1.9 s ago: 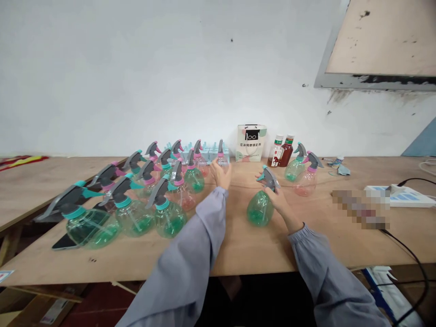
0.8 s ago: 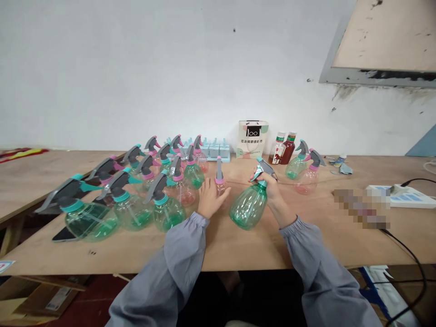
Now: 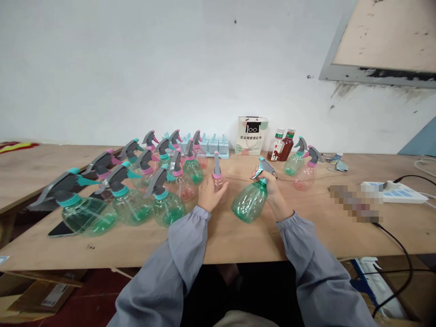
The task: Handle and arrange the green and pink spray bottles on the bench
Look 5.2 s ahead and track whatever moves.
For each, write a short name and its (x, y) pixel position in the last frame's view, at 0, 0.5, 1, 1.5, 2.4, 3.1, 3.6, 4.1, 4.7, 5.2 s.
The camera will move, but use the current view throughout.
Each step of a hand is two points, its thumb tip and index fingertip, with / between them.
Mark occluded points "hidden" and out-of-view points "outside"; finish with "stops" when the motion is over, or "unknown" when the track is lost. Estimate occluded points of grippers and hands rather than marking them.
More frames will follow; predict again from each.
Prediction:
green spray bottle with teal trigger: (252, 196) (252, 196) (254, 193) (311, 189) (323, 187) stops
pink spray bottle with pink trigger: (217, 183) (218, 183) (218, 183) (219, 183) (218, 183) (232, 187) (249, 198) (254, 194) (250, 194) (248, 196)
green spray bottle with teal trigger: (167, 205) (167, 205) (167, 205) (167, 205) (167, 205) (167, 205) (167, 205) (173, 204) (217, 182) (218, 184)
left hand: (225, 183)/(218, 176) (225, 183)/(218, 176) (225, 183)/(218, 175) (226, 184)/(219, 178) (225, 184)/(218, 178) (236, 196)/(231, 175) (231, 208)/(229, 188) (182, 196)/(171, 190) (224, 183)/(214, 169) (225, 185)/(215, 171)
right hand: (257, 175)/(257, 171) (259, 175)/(258, 171) (262, 173)/(262, 172) (317, 164)/(318, 163) (324, 165)/(329, 163) unknown

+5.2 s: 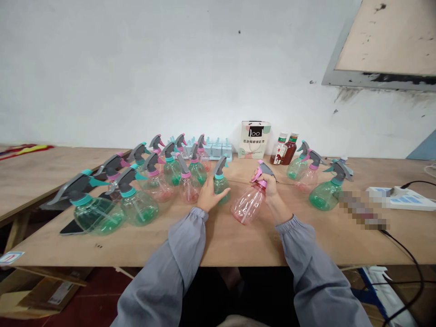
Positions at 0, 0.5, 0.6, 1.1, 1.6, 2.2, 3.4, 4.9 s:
pink spray bottle with pink trigger: (250, 199) (251, 199) (250, 199) (250, 198) (256, 194) (269, 187) (277, 171) (277, 168)
green spray bottle with teal trigger: (221, 186) (221, 185) (221, 186) (221, 185) (221, 185) (221, 186) (223, 187) (252, 203)
pink spray bottle with pink trigger: (189, 186) (189, 186) (189, 186) (189, 186) (189, 186) (189, 186) (189, 186) (213, 185)
right hand: (257, 179)/(256, 176) (258, 179)/(256, 176) (257, 178)/(255, 174) (258, 178)/(256, 172) (261, 174)/(258, 169) (260, 187)/(274, 178) (278, 170)/(291, 171) (253, 179)/(247, 174)

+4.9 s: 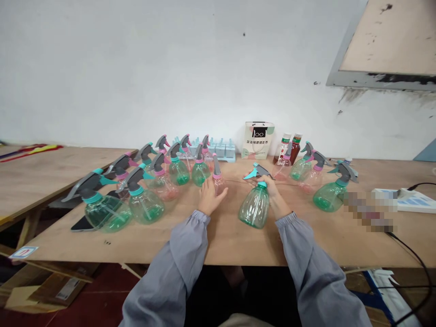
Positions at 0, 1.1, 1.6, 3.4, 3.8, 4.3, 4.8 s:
green spray bottle with teal trigger: (256, 203) (250, 206) (249, 204) (293, 179) stops
pink spray bottle with pink trigger: (217, 184) (218, 184) (218, 185) (221, 184) (238, 192) (248, 196) (244, 194)
green spray bottle with pink trigger: (200, 171) (200, 171) (200, 171) (200, 171) (200, 171) (201, 170) (218, 182)
left hand: (226, 188)/(215, 174) (226, 189)/(215, 175) (226, 189)/(216, 175) (228, 190)/(220, 174) (248, 206)/(238, 182) (208, 172)/(191, 160) (224, 190)/(211, 173)
right hand: (257, 179)/(251, 174) (255, 183)/(252, 179) (255, 182)/(253, 177) (291, 176)/(301, 170) (233, 179)/(239, 164) (241, 178)/(241, 167) (247, 177)/(247, 170)

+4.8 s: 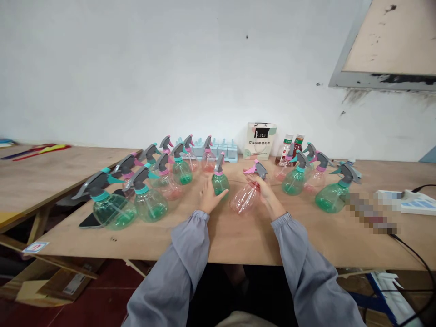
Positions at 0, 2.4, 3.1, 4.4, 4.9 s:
pink spray bottle with pink trigger: (246, 194) (301, 192) (309, 193) stops
green spray bottle with pink trigger: (220, 182) (222, 181) (222, 182) (247, 196) (245, 194)
pink spray bottle with pink trigger: (209, 161) (209, 161) (209, 161) hidden (212, 184)
right hand: (249, 177)/(249, 171) (306, 173)/(306, 173) (311, 181)/(337, 171) (244, 174)/(243, 167) (246, 172)/(243, 167)

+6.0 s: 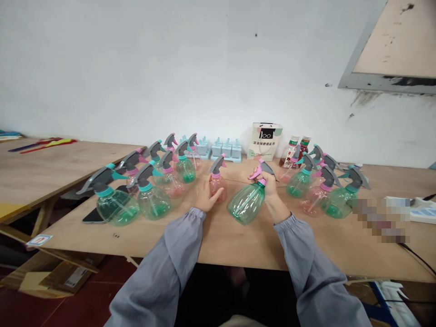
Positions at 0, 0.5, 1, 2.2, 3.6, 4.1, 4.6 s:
green spray bottle with pink trigger: (249, 199) (248, 199) (256, 193) (271, 171) stops
pink spray bottle with pink trigger: (217, 184) (217, 185) (218, 185) (218, 185) (243, 195) stops
green spray bottle with teal trigger: (153, 199) (153, 199) (153, 199) (153, 199) (152, 199) (211, 184) (212, 183)
left hand: (221, 188)/(212, 173) (221, 188)/(213, 173) (221, 189)/(213, 174) (222, 189)/(213, 174) (157, 194)/(142, 190) (216, 183)/(207, 174) (217, 180)/(206, 171)
right hand: (256, 176)/(254, 173) (253, 177)/(251, 172) (257, 170)/(254, 167) (263, 172)/(279, 170) (245, 173)/(246, 170) (252, 175)/(249, 173) (253, 175)/(251, 173)

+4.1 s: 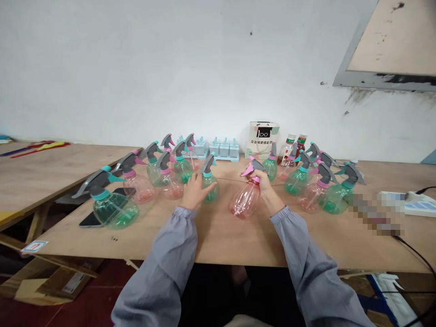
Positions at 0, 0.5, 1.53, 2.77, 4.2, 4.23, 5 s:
pink spray bottle with pink trigger: (247, 196) (245, 196) hidden (280, 178) stops
green spray bottle with teal trigger: (209, 183) (210, 182) (211, 183) (212, 184) (237, 195) stops
pink spray bottle with pink trigger: (170, 182) (170, 182) (170, 182) (170, 182) (178, 181) (181, 182) (211, 184)
left hand: (215, 183)/(205, 174) (215, 180)/(204, 171) (215, 182)/(204, 172) (215, 182)/(205, 172) (185, 175)/(174, 171) (189, 176)/(178, 172) (219, 184)/(210, 177)

